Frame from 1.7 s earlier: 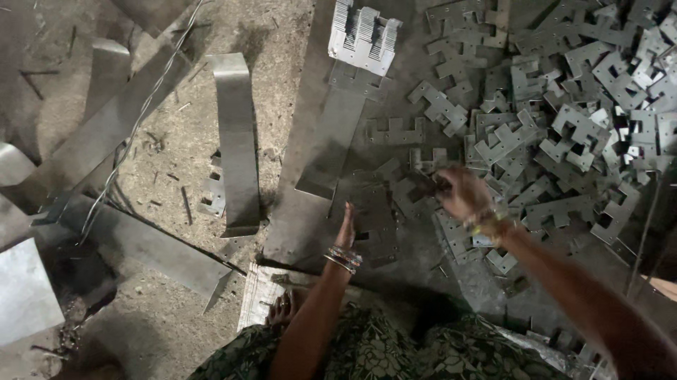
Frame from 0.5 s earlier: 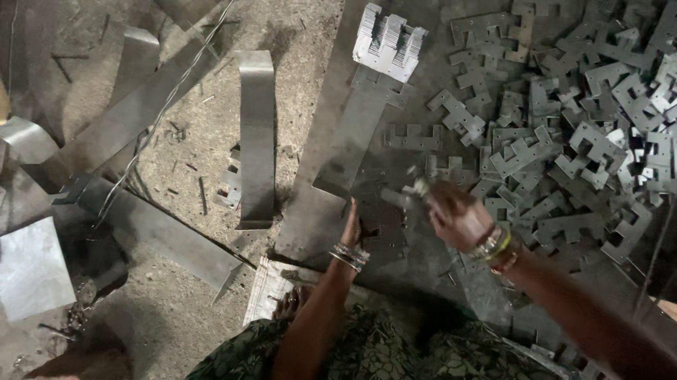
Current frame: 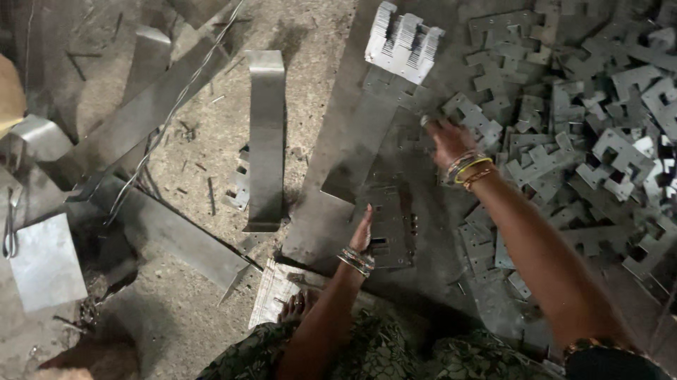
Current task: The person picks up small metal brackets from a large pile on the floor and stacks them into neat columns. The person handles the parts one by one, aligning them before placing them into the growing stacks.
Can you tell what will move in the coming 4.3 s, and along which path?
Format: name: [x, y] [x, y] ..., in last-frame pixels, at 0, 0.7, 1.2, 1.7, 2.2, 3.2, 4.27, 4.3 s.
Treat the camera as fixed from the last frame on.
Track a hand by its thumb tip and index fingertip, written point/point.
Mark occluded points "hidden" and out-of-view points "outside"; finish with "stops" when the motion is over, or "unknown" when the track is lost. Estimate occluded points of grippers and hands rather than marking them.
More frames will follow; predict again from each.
bunch of E-shaped metal plates: [389, 227] [391, 228] [393, 214] [401, 148] [361, 152] [373, 151] [397, 62] [394, 60]
E-shaped metal plate: [421, 137] [426, 166] hidden hidden hidden hidden hidden hidden
left hand: [370, 198]/[397, 202] [370, 201]/[393, 202] [383, 201]/[402, 199] [372, 163]/[374, 145] [367, 149]/[357, 133] [385, 103]/[381, 84] [386, 4]/outside [379, 5]/outside
right hand: [431, 150]/[424, 121] [438, 168]/[429, 147] [425, 200]/[420, 154] [390, 161]/[428, 116] [366, 164]/[382, 130] [366, 169]/[376, 134] [386, 102]/[420, 57] [385, 98]/[427, 53]

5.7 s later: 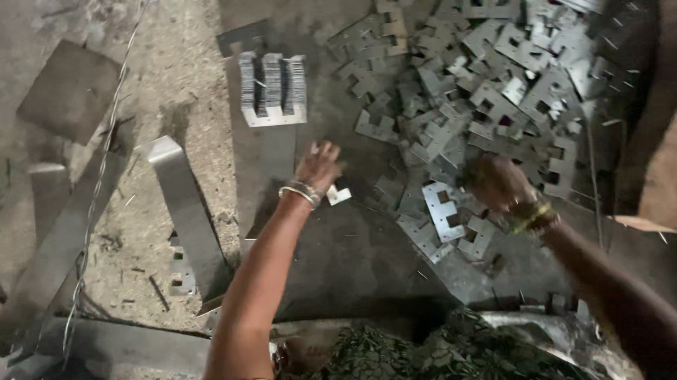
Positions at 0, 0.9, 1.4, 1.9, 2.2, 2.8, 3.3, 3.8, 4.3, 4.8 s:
bunch of E-shaped metal plates: [332, 188] [361, 220] [363, 232] [355, 234] [360, 241] [350, 250] [350, 251] [365, 237] [386, 245] [396, 244]
E-shaped metal plate: hidden hidden [410, 185] [408, 201] [386, 221] hidden hidden hidden hidden hidden
left hand: [337, 174]/[342, 167] [370, 220]/[360, 211] [363, 227]/[365, 218] [347, 229]/[352, 214] [338, 222]/[348, 228] [325, 236]/[354, 232] [322, 232]/[346, 230] [341, 226]/[361, 226] [357, 220]/[369, 223] [392, 233]/[405, 232]
right hand: [460, 182]/[463, 171] [431, 214]/[438, 207] [406, 201]/[420, 182] [417, 202]/[426, 177] [396, 218]/[380, 195] [386, 182]/[369, 175] [375, 219]/[353, 212] [429, 231]/[425, 206] [459, 214]/[474, 198] [469, 226]/[500, 212]

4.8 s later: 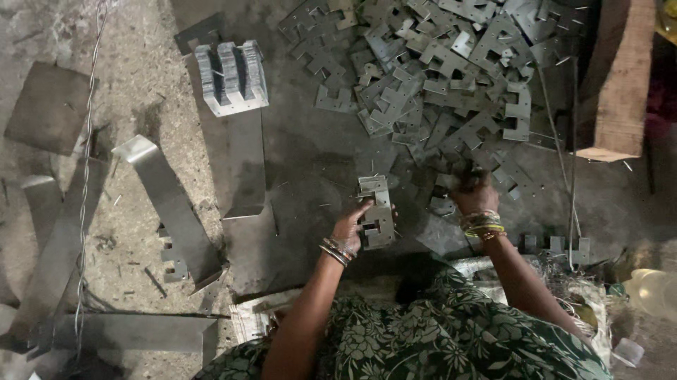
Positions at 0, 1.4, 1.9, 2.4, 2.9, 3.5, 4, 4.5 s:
bunch of E-shaped metal plates: [376, 212] [356, 213] [353, 213] [358, 211] [367, 218] [373, 217] [374, 221] [374, 223]
E-shaped metal plate: hidden [429, 190] [386, 195] [404, 196] [386, 208] hidden hidden hidden
left hand: [369, 202]/[383, 200] [334, 195]/[358, 195] [337, 202]/[345, 201] [341, 200]/[343, 198] [341, 195]/[350, 199] [358, 201]/[374, 202] stops
right hand: [447, 188]/[476, 170] [423, 196]/[420, 179] [389, 196]/[391, 173] [421, 201]/[406, 175] [421, 200]/[410, 189] [453, 211]/[450, 202] [494, 235]/[499, 224] [511, 263]/[492, 237]

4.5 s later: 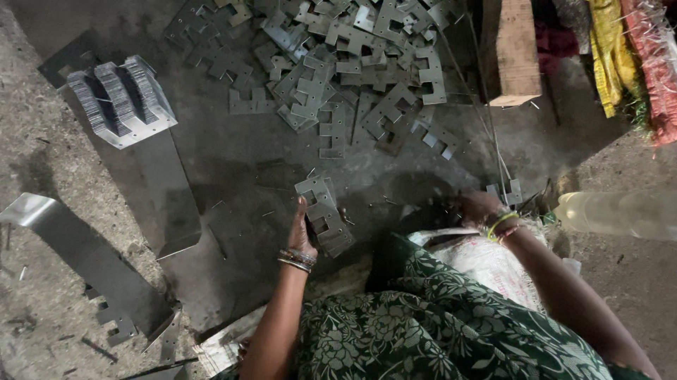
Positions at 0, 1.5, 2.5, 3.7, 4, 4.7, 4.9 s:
bunch of E-shaped metal plates: [324, 215] [322, 219] [325, 208] [311, 214] [299, 210] [266, 223] [246, 232]
left hand: [299, 200]/[319, 197] [300, 201]/[324, 203] [300, 194]/[324, 190] [284, 198]/[313, 196] [266, 198]/[297, 192] [226, 221]/[263, 205] [206, 242]/[224, 223]
right hand: [459, 217]/[438, 197] [387, 197]/[395, 185] [388, 185]/[388, 164] [420, 175]/[416, 146] [468, 179]/[468, 179] [390, 207]/[383, 205] [348, 176]/[343, 176]

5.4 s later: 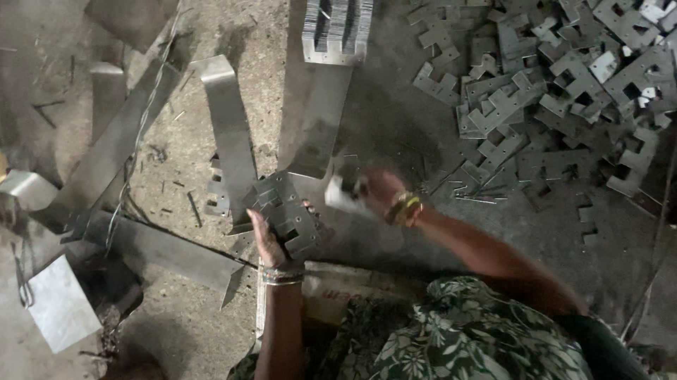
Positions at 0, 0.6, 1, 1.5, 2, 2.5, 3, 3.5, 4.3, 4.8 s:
bunch of E-shaped metal plates: [288, 215] [334, 204] [378, 194] [415, 207] [443, 224] [438, 216] [423, 221] [401, 222] [413, 208] [400, 210]
E-shaped metal plate: [345, 194] [470, 210] hidden hidden hidden hidden hidden hidden hidden hidden
left hand: [251, 212]/[279, 192] [297, 190]/[317, 175] [346, 169]/[378, 170] [396, 180]/[422, 192] [435, 185]/[452, 199] [424, 190]/[443, 199] [416, 193]/[428, 201] [391, 201]/[400, 203] [404, 190]/[425, 197] [383, 180]/[382, 175]
right hand: [363, 199]/[362, 197] [472, 209]/[484, 211] [487, 241]/[492, 242] [599, 248]/[600, 245] [544, 198]/[540, 179] [536, 179]/[529, 172] [596, 171]/[636, 165] [635, 145]/[636, 135] [510, 207]/[507, 194] [504, 152]/[471, 133]

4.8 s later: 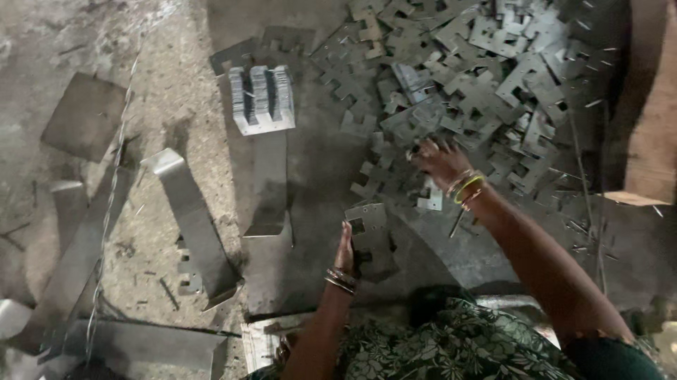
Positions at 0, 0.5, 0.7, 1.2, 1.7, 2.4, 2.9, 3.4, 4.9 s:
bunch of E-shaped metal plates: [371, 241] [380, 237] [375, 241] [373, 238] [371, 241] [378, 242] [384, 231] [380, 239] [412, 235]
left hand: [346, 218]/[348, 212] [347, 216]/[348, 203] [340, 216]/[375, 211] [344, 216]/[379, 216] [337, 215]/[338, 204] [346, 218]/[351, 211] [355, 222]/[384, 220] [349, 225]/[390, 222] [397, 248]/[399, 231]
right hand: [442, 166]/[410, 157] [432, 188]/[437, 167] [426, 179]/[460, 150] [435, 184]/[439, 174] [434, 184]/[440, 168] [441, 191]/[416, 176] [479, 202]/[465, 191] [485, 213]/[468, 195] [405, 252]/[419, 216]

